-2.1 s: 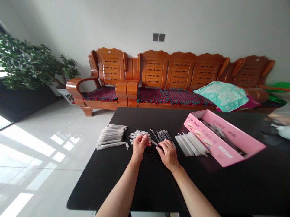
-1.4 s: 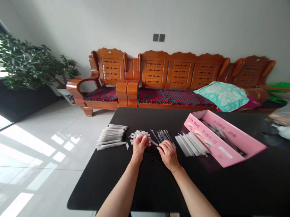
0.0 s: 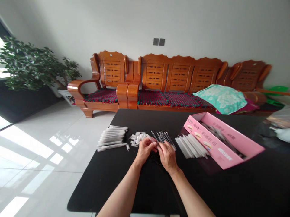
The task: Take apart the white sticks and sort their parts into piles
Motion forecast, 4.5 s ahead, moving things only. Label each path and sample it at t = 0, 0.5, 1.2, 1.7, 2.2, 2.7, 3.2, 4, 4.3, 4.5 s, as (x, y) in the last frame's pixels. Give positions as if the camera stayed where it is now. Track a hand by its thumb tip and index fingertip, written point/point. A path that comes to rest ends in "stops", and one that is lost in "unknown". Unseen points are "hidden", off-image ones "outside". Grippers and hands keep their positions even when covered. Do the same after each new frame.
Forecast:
white translucent stick: (154, 142) (155, 144) (151, 142) (151, 141) (150, 141) (152, 141) (151, 140) (193, 140) stops
left hand: (155, 141)/(155, 140) (154, 139)/(155, 141) (148, 137)/(150, 136) (148, 136)/(150, 136) (148, 136)/(147, 142) (150, 137)/(152, 140) (149, 137)/(152, 135) (147, 138)/(146, 137) stops
right hand: (160, 148)/(157, 143) (160, 149)/(158, 152) (156, 144)/(157, 150) (155, 145)/(157, 150) (154, 146)/(157, 151) (156, 145)/(158, 150) (156, 144)/(156, 152) (192, 140)/(193, 142) (189, 142)/(190, 142) (188, 142)/(188, 142)

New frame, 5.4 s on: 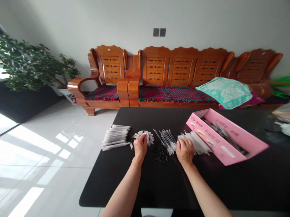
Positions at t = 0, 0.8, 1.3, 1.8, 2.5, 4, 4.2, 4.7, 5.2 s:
white translucent stick: (116, 145) (116, 145) (115, 147) (131, 140) (153, 139) (152, 142) stops
left hand: (147, 136)/(149, 137) (129, 145)/(131, 142) (126, 145)/(129, 142) (140, 147)/(144, 143) (148, 139)/(149, 139) (149, 136)/(149, 139) stops
right hand: (179, 142)/(177, 140) (176, 142)/(175, 138) (176, 142)/(175, 138) (159, 149)/(156, 145) (161, 145)/(158, 143) (156, 144)/(155, 147) stops

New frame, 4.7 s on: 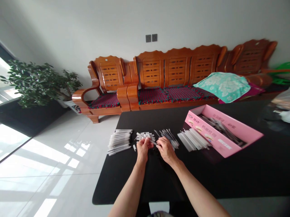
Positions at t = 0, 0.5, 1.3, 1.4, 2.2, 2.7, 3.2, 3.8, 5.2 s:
white translucent stick: (153, 142) (153, 143) (153, 143) (153, 143) (143, 142) (154, 142) (179, 144) hidden hidden
white translucent stick: hidden hidden hidden hidden hidden hidden (131, 138) (154, 141) (192, 139)
left hand: (149, 137)/(150, 139) (150, 137)/(151, 139) (149, 137)/(151, 140) (149, 138)/(151, 140) (146, 137)/(147, 140) (149, 137)/(150, 140) (134, 134)/(136, 135) (153, 138)/(155, 135) (140, 136)/(138, 136)
right hand: (157, 144)/(157, 146) (157, 144)/(157, 146) (158, 146)/(157, 146) (158, 146)/(157, 147) (161, 146)/(160, 148) (159, 144)/(156, 145) (177, 145)/(176, 147) (157, 142)/(155, 147) (192, 141)/(192, 142)

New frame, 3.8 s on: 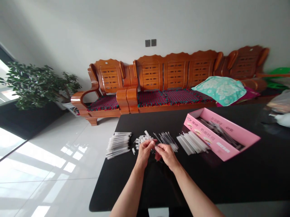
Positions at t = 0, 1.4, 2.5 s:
white translucent stick: (154, 145) (192, 142) hidden
left hand: (153, 141)/(154, 139) (139, 140)/(138, 139) (125, 152)/(126, 151)
right hand: (156, 146)/(154, 151) (191, 144)/(191, 146) (177, 148)/(177, 148)

